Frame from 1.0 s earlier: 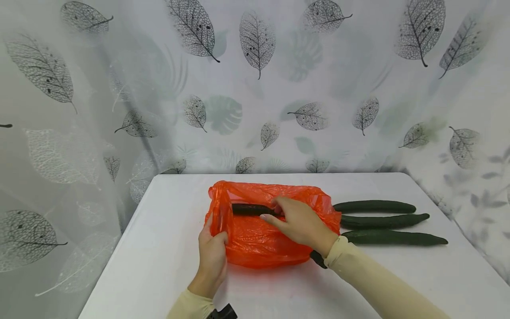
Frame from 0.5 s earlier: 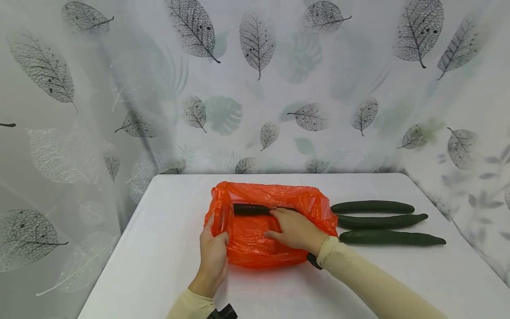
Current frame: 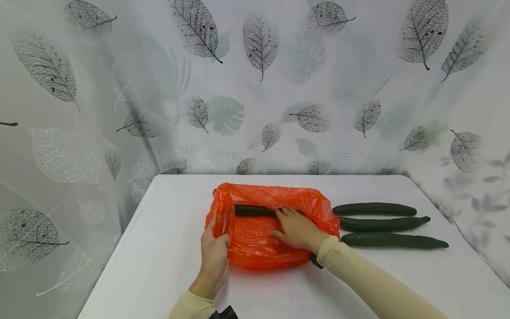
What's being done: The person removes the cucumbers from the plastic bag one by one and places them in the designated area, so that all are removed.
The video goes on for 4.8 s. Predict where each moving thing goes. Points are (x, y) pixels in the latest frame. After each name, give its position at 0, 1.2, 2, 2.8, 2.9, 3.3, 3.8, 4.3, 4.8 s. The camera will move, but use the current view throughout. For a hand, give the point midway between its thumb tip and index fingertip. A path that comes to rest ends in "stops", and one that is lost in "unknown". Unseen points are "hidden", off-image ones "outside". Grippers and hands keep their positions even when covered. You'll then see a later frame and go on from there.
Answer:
dark green cucumber: (269, 211) (269, 221) (262, 220) (261, 222) (262, 222) (264, 220) (266, 221) (267, 213) (288, 173)
left hand: (227, 224) (226, 225) (225, 224) (226, 224) (225, 224) (223, 222) (214, 218) (212, 218) (205, 218)
right hand: (275, 222) (263, 223) (259, 219) (263, 220) (264, 220) (269, 218) (273, 221) (274, 213) (296, 177)

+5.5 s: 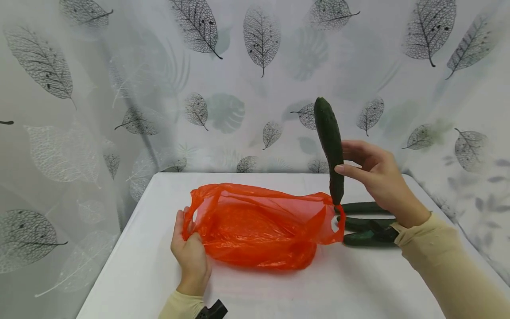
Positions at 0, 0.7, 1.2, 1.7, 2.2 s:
dark green cucumber: (332, 149) (369, 172) (366, 210) (376, 226) hidden
right hand: (340, 157) (377, 179) (378, 215) (388, 230) unknown

